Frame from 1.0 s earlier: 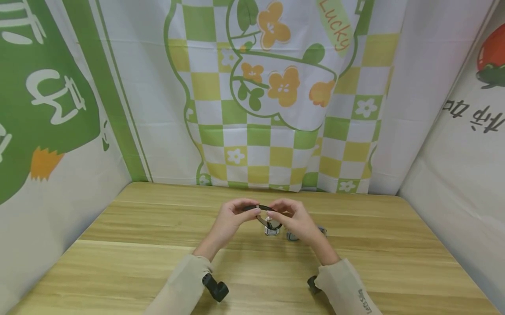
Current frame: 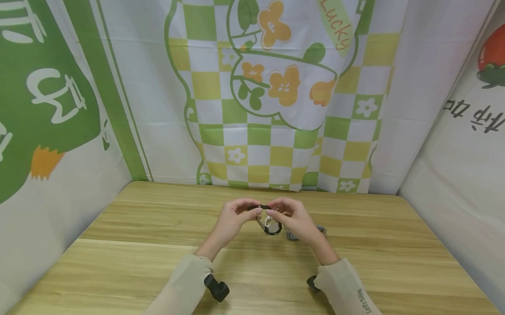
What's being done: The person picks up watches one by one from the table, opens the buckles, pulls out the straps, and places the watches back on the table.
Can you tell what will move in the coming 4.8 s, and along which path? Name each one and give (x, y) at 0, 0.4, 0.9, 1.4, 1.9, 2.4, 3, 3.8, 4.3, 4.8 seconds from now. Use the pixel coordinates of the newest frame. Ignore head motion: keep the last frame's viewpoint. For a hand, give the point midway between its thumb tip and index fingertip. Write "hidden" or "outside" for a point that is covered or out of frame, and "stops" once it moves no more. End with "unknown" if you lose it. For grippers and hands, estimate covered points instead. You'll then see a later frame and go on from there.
black wristwatch: (269, 222) (268, 223) (267, 225) (266, 227) (265, 228) (263, 232) (255, 236) stops
left hand: (255, 206) (253, 205) (253, 205) (253, 205) (252, 204) (249, 207) (244, 210) (241, 211) (238, 209) (236, 209)
right hand: (261, 208) (261, 207) (261, 207) (262, 207) (264, 205) (261, 206) (254, 209) (252, 209) stops

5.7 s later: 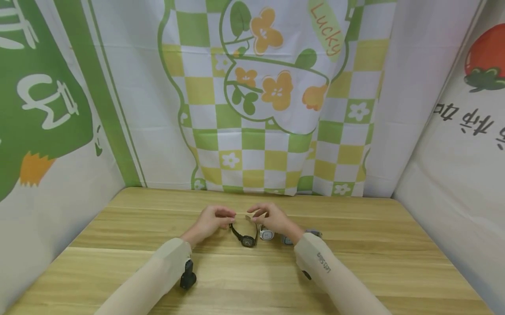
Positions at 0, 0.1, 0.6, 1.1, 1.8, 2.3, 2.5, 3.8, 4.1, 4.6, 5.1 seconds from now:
white wristwatch: (267, 233) (267, 233) (267, 233) (267, 233) (267, 230) (267, 230) (267, 230) (267, 230) (268, 229) (268, 225) (269, 221)
left hand: (229, 215) (229, 215) (235, 213) (244, 210) (257, 217) (259, 220) (259, 221) (258, 221) (258, 220) (259, 216) (259, 210)
right hand: (244, 214) (245, 214) (255, 211) (262, 212) (264, 217) (264, 218) (264, 218) (266, 219) (266, 218) (268, 214) (268, 210)

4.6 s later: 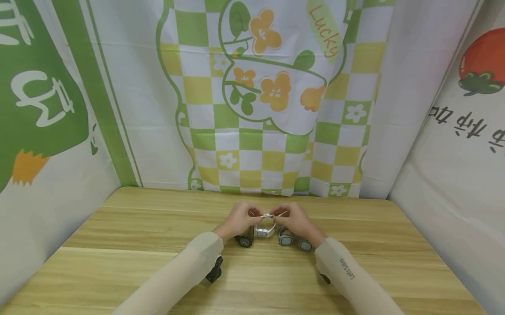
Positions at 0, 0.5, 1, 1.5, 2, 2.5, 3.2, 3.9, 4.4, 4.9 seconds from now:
white wristwatch: (265, 226) (266, 221) stops

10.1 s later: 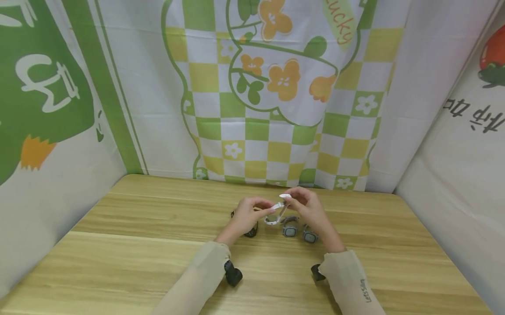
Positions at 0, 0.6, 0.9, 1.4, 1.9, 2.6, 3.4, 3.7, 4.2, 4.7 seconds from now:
right hand: (277, 196) (279, 194) (280, 193) (282, 188) stops

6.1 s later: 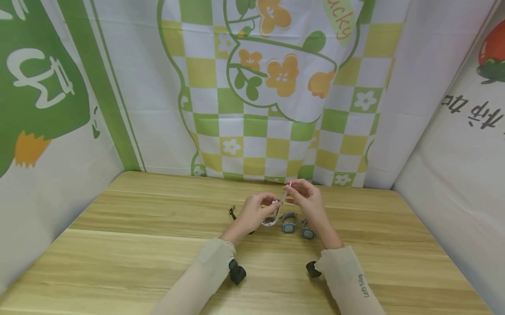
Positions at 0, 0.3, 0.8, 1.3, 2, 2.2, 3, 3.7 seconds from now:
left hand: (274, 202) (273, 199) (270, 195) (266, 188) (265, 188) (264, 187) (265, 188) (266, 191)
right hand: (279, 185) (278, 185) (279, 184) (271, 197) (272, 199) (273, 200) (270, 193) (273, 192)

